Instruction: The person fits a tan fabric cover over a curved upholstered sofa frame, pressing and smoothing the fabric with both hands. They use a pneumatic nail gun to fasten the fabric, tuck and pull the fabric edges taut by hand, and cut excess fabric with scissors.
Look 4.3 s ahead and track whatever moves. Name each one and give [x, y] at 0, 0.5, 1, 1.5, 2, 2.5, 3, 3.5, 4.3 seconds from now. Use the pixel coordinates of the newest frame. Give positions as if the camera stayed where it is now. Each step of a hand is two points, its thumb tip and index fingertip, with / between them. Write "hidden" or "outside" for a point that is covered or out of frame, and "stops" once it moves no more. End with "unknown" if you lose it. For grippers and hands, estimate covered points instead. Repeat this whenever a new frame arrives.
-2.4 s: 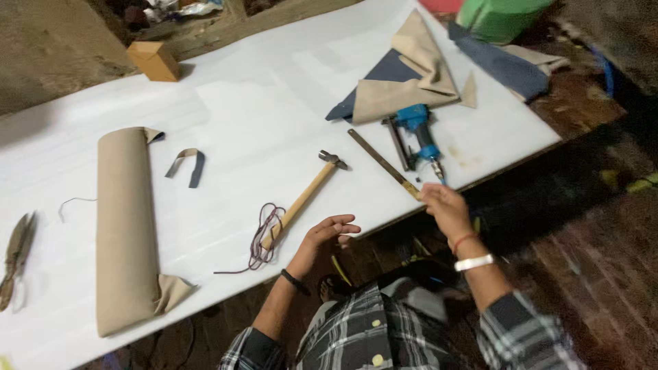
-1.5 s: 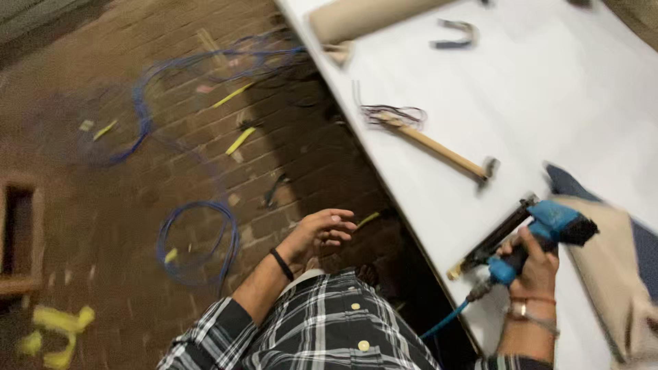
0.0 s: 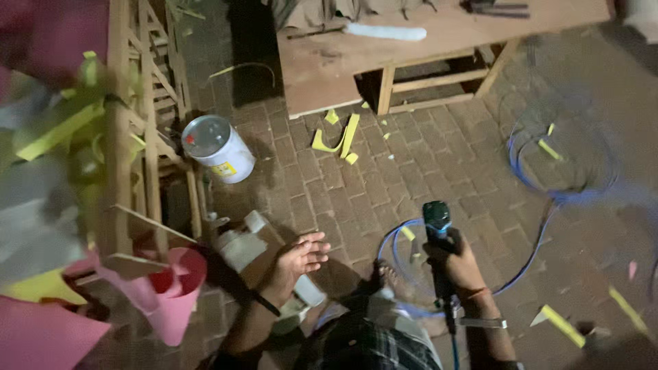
blue pneumatic nail gun: [439, 242] [435, 139] [352, 92] [314, 60] [321, 49] [329, 41] [321, 49] stops
tan fabric sofa cover: [355, 10] [355, 10] [355, 10] [355, 10] [355, 10] [355, 10] outside [314, 3] [318, 3]
left hand: [307, 240]/[322, 234] [311, 160]/[323, 158] [244, 97]/[257, 98] [200, 68]/[216, 74] [209, 33]/[222, 43] outside/[259, 6] outside [299, 47]/[316, 44] [288, 55]/[301, 59]
right hand: [428, 249]/[437, 232] [431, 152]/[429, 148] [355, 104]/[353, 107] [313, 75]/[318, 71] [317, 61]/[327, 59] [327, 42]/[338, 42] [294, 42]/[297, 56] [288, 56]/[293, 68] [297, 62]/[306, 69]

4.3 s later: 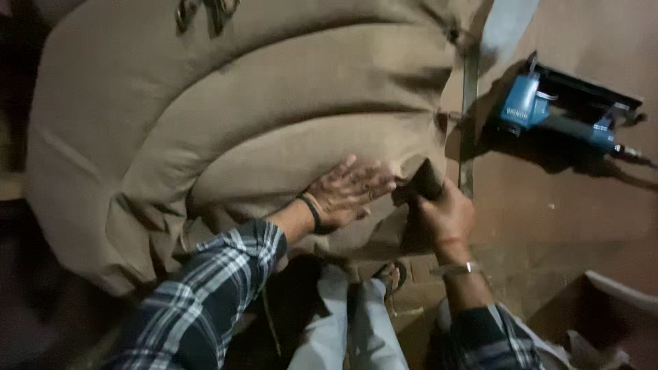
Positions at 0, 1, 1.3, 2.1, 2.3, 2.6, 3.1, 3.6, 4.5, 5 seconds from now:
blue pneumatic nail gun: [560, 108] [442, 245] [421, 232] [403, 234] [380, 232] [350, 231] [316, 230] [280, 225] [182, 218] [171, 214]
tan fabric sofa cover: [247, 128] [251, 130] [252, 138] [256, 130] [254, 132] [255, 131] [264, 131] [266, 135] [283, 134] [279, 139]
left hand: [366, 215]/[389, 186] [386, 221]/[405, 180] [385, 222]/[407, 179] [342, 193]/[365, 164] [338, 192]/[364, 164] [337, 190]/[362, 162] [284, 187]/[310, 175] [277, 194]/[291, 172] [230, 180]/[236, 168] [201, 200]/[190, 189]
right hand: [413, 194]/[432, 175] [438, 260]/[445, 247] [417, 251]/[423, 242] [408, 243]/[414, 237] [389, 243]/[395, 243] [366, 242]/[381, 231] [339, 241]/[353, 232] [311, 237]/[327, 227] [250, 236]/[261, 223] [246, 229]/[257, 230]

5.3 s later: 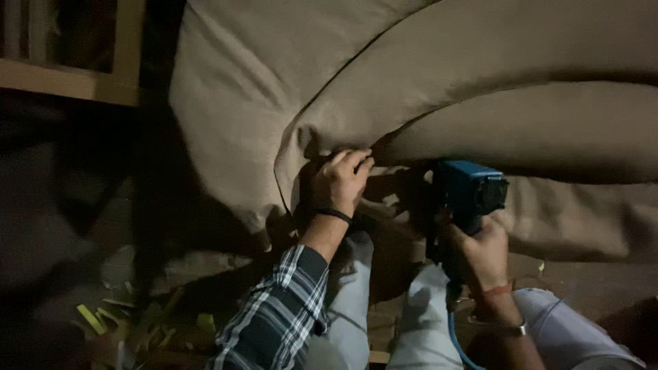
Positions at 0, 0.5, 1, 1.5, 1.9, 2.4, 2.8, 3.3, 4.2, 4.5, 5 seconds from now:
blue pneumatic nail gun: [466, 203] [573, 109] [560, 104] stops
tan fabric sofa cover: [396, 108] [384, 105] [380, 107] [387, 103] [374, 115] [369, 123] [381, 112] [387, 108] [389, 105] [395, 100] [390, 94]
left hand: [369, 159]/[366, 150] [342, 181]/[339, 172] [338, 166]/[340, 157] [340, 169]/[332, 172] [342, 178]/[341, 171] [349, 179]/[349, 173] [325, 205]/[319, 197] [402, 146]/[437, 108] [364, 181]/[399, 148] [362, 181]/[392, 149] [363, 178]/[391, 144]
right hand: [448, 224]/[449, 219] [536, 152]/[577, 119] [400, 201]/[406, 181] [349, 184]/[367, 167] [356, 204]/[362, 200] [334, 217]/[345, 216] [351, 196]/[356, 195] [357, 185]/[355, 193] [356, 194]/[353, 203] stops

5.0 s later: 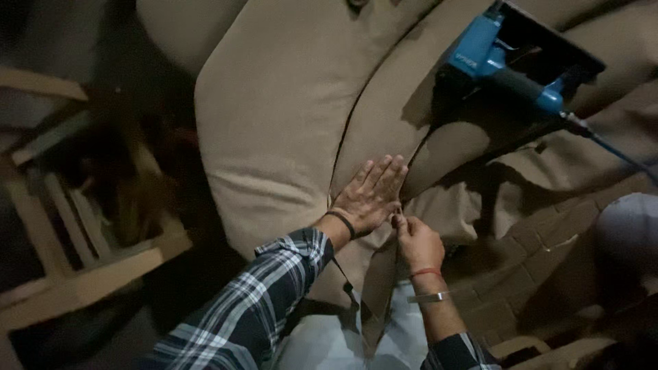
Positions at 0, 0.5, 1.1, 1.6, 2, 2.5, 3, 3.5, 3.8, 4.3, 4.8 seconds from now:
tan fabric sofa cover: [375, 128] [371, 134] [363, 135] [364, 130] [367, 137] [373, 127] [376, 126] [374, 125] [371, 130] [361, 143] [359, 149]
left hand: [396, 204]/[401, 166] [390, 211]/[390, 178] [371, 203]/[389, 179] [370, 201]/[389, 177] [360, 201]/[386, 179] [379, 204]/[393, 185] [363, 168]/[363, 139] [334, 198]/[332, 179] [352, 236]/[342, 209] [332, 195]/[313, 163] [326, 199]/[310, 166]
right hand: [397, 217]/[403, 222] [396, 216]/[400, 219] [400, 225]/[393, 229] [399, 220]/[393, 228] [396, 218]/[395, 203] [376, 222]/[380, 195] [405, 212]/[402, 208] [365, 230]/[385, 206] [420, 221]/[430, 211] [363, 252]/[374, 238] [347, 224]/[353, 236]

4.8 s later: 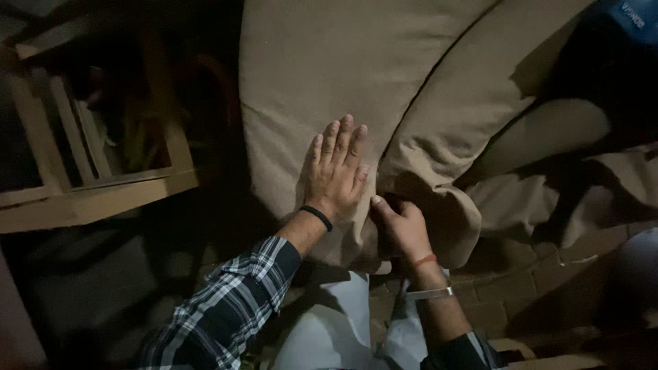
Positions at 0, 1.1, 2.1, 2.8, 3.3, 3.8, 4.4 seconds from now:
tan fabric sofa cover: [416, 118] [414, 116] [417, 110] [418, 108] [417, 105] [416, 108] [416, 98]
left hand: [363, 168]/[357, 126] [349, 173]/[350, 174] [356, 200]/[365, 179] [376, 205]/[375, 188] [345, 176]/[347, 174] [377, 209]/[374, 211] [360, 195]/[361, 175]
right hand: [379, 199]/[380, 214] [423, 163]/[423, 148] [388, 208]/[387, 205] [399, 214]/[390, 195] [406, 171]/[407, 157] [398, 200]/[382, 179] [393, 212]/[378, 190]

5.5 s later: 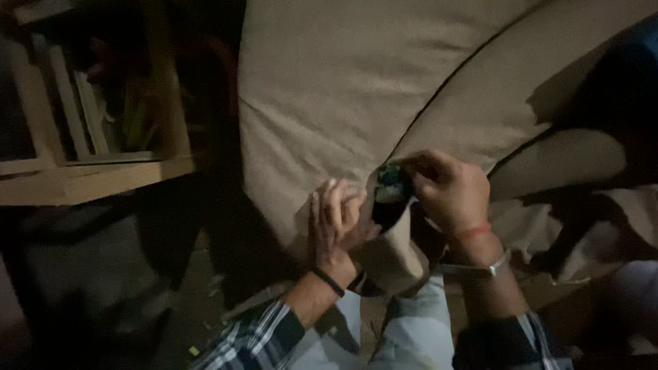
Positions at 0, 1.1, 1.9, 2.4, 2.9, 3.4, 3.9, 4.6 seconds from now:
tan fabric sofa cover: [427, 118] [417, 122] [417, 128] [417, 133] [421, 125] [442, 105] [451, 105] [444, 81]
left hand: [370, 211]/[358, 192] [356, 219]/[361, 206] [342, 215]/[366, 207] [355, 214]/[368, 206] [367, 245]/[370, 232] [376, 234]/[373, 230] [344, 254]/[357, 245] [377, 205]/[364, 182]
right hand: [413, 170]/[412, 158] [383, 201]/[378, 179] [382, 225]/[383, 197] [376, 237]/[382, 226] [394, 233]/[416, 231] [385, 217]/[399, 214] [386, 216]/[394, 223] [411, 167]/[398, 151]

